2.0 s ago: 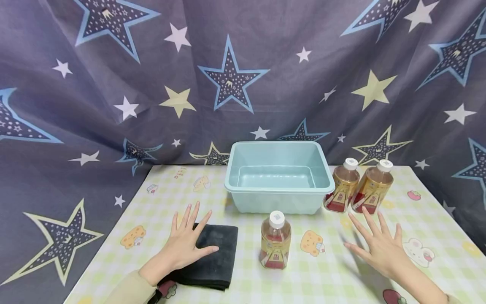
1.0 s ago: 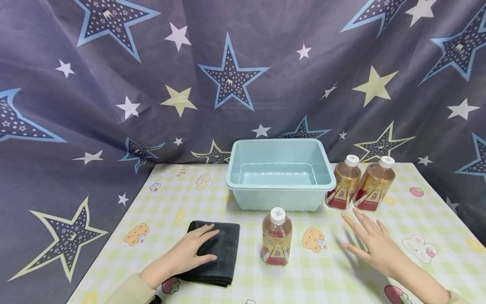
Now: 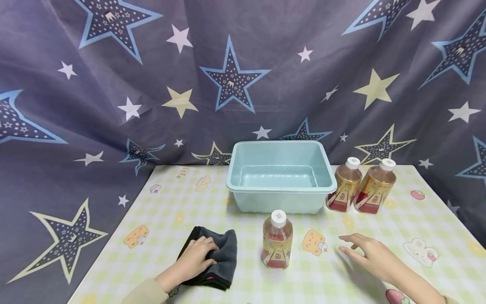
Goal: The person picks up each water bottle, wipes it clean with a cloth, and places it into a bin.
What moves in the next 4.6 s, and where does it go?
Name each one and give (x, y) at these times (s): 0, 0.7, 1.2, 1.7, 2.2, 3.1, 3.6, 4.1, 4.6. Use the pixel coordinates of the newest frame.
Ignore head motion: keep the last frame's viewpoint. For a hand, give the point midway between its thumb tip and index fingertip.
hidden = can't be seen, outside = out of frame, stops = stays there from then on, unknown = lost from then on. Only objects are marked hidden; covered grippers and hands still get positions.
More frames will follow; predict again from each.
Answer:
dark gray cloth: (212, 256) (214, 257) (222, 256) (230, 256) (238, 252) (248, 245) (253, 245) (252, 247) (251, 253)
left hand: (213, 255) (213, 251) (219, 246) (226, 246) (233, 242) (242, 231) (249, 230) (249, 232) (248, 236)
right hand: (331, 241) (321, 240) (308, 233) (295, 226) (283, 216) (273, 219) stops

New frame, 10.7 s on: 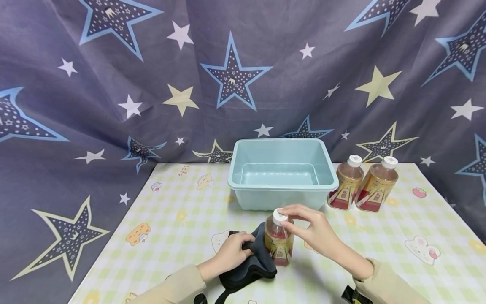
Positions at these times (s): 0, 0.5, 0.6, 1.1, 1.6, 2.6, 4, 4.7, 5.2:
dark gray cloth: (250, 261) (246, 260) (245, 259) (239, 257) (238, 256) (240, 255) (258, 246) (256, 249) (254, 255)
left hand: (248, 245) (246, 244) (244, 244) (238, 242) (237, 242) (237, 239) (252, 231) (250, 233) (249, 238)

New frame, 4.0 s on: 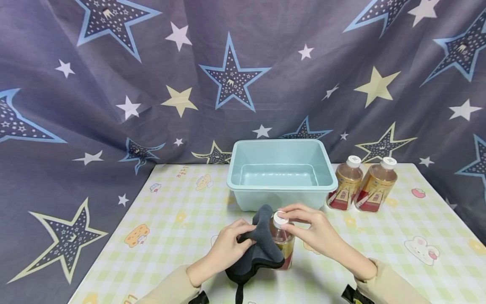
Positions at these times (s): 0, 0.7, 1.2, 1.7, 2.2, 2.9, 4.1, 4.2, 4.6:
dark gray cloth: (257, 247) (255, 251) (253, 256) (249, 262) (249, 266) (252, 256) (254, 254) (254, 256) (251, 263)
left hand: (251, 232) (249, 234) (248, 240) (248, 244) (249, 250) (249, 238) (248, 237) (249, 239) (249, 244)

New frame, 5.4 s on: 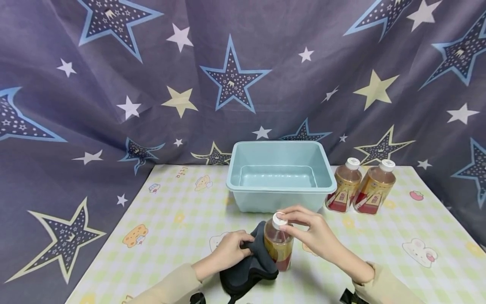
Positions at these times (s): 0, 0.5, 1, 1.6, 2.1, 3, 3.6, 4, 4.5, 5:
dark gray cloth: (251, 263) (254, 253) (254, 252) (252, 258) (251, 266) (245, 263) (244, 261) (243, 261) (244, 260) (245, 257)
left hand: (248, 245) (249, 235) (250, 235) (250, 241) (249, 246) (244, 247) (240, 247) (240, 246) stops

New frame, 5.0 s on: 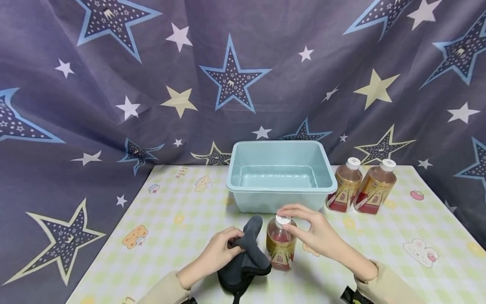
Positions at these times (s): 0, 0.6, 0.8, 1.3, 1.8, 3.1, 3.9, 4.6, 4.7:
dark gray cloth: (245, 258) (250, 252) (253, 250) (259, 246) (258, 250) (254, 265) (255, 245) (255, 251) (254, 252)
left hand: (240, 243) (244, 238) (248, 234) (253, 229) (253, 235) (251, 247) (252, 229) (251, 236) (251, 237)

